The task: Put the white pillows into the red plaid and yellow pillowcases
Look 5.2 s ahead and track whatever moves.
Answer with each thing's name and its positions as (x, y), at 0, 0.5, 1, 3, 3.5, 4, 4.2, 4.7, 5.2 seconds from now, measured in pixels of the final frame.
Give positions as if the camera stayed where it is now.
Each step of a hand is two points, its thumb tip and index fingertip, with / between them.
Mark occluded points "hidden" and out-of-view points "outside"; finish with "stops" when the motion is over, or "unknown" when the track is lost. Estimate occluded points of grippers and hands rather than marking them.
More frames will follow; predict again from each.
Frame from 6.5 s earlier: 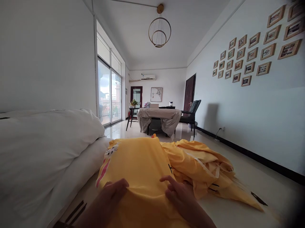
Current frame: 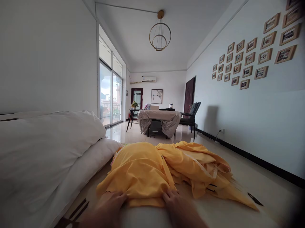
yellow cartoon pillowcase: (138, 174) (144, 170) (140, 165) (138, 155) stops
white pillow with navy patch: (145, 218) (145, 218) (145, 218) (145, 218) (144, 192) (145, 180) (142, 179) (138, 176) (135, 182)
left hand: (116, 218)/(129, 200) (111, 184)/(116, 188) (97, 179)/(101, 180) unknown

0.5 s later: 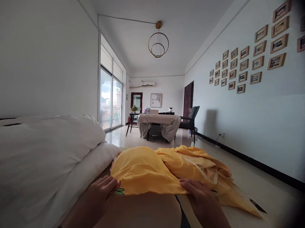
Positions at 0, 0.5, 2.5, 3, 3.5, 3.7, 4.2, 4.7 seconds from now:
yellow cartoon pillowcase: (143, 174) (139, 169) (137, 159) stops
white pillow with navy patch: (143, 211) (143, 211) (143, 211) (143, 196) (143, 184) (141, 182) (137, 178) (134, 184)
left hand: (110, 189)/(115, 193) (96, 183)/(101, 184) unknown
right hand: (184, 189)/(176, 188) (188, 180)/(183, 180) (189, 206)/(179, 182) (182, 189)/(179, 181) unknown

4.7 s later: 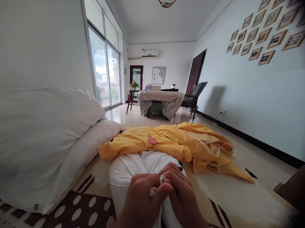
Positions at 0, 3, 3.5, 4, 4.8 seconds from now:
white pillow with navy patch: (145, 174) (146, 184) (153, 182) (148, 180) (148, 179)
left hand: (169, 182)/(158, 198) (135, 157)/(124, 175) (153, 168)/(140, 183) (164, 183)/(152, 192) (162, 186)/(153, 197)

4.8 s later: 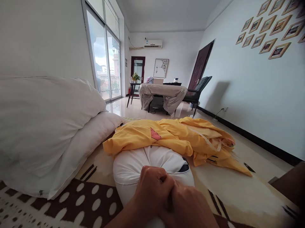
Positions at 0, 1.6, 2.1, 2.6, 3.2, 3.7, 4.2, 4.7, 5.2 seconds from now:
yellow cartoon pillowcase: (145, 136) (136, 142) (129, 141) (140, 144) (140, 150) (138, 145) (138, 144) (138, 143) (136, 145)
white pillow with navy patch: (150, 171) (170, 194) (161, 173) (158, 196) (153, 199) (151, 202) (154, 201) (152, 193) (158, 204)
left hand: (166, 178)/(157, 188) (137, 160)/(148, 161) (135, 159)/(139, 166) (141, 165)/(143, 151) (127, 144)/(128, 149) (136, 157)/(137, 161) (144, 162)/(146, 160) (147, 155)/(147, 159) (149, 156)/(147, 166)

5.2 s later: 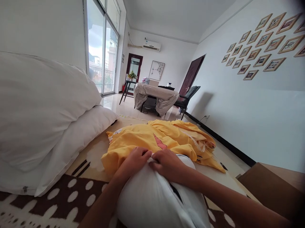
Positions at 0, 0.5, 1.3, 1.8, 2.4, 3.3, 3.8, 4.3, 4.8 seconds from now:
yellow cartoon pillowcase: (138, 141) (137, 142) (138, 141) (139, 139) (142, 139) (147, 140) (150, 135) (149, 137) (151, 139)
white pillow with navy patch: (160, 195) (162, 193) (176, 195) (178, 183) (179, 189) (182, 183) (184, 175) (183, 179) (189, 179)
left hand: (152, 152)/(149, 161) (152, 157)/(159, 147) (151, 153)/(155, 158) (144, 147)/(150, 147) (141, 152)/(142, 150) (156, 160)/(161, 161) (153, 149)/(152, 148) (156, 156)/(155, 149) (157, 160)/(158, 165)
right hand: (153, 164)/(157, 170) (156, 157)/(163, 159) (162, 153)/(171, 163) (160, 192)/(158, 163) (157, 183)/(149, 165) (170, 160)/(167, 160) (179, 152)/(179, 154) (183, 161)/(178, 155) (162, 174)/(171, 161)

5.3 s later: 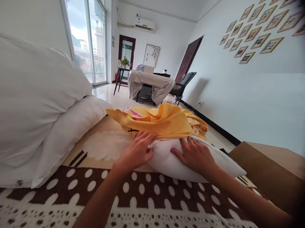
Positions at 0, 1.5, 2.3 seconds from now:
yellow cartoon pillowcase: (152, 122) (159, 131) (159, 120)
white pillow with navy patch: (183, 158) hidden (198, 175)
left hand: (150, 150)/(159, 140) (149, 151)/(158, 162) (156, 145)/(162, 142)

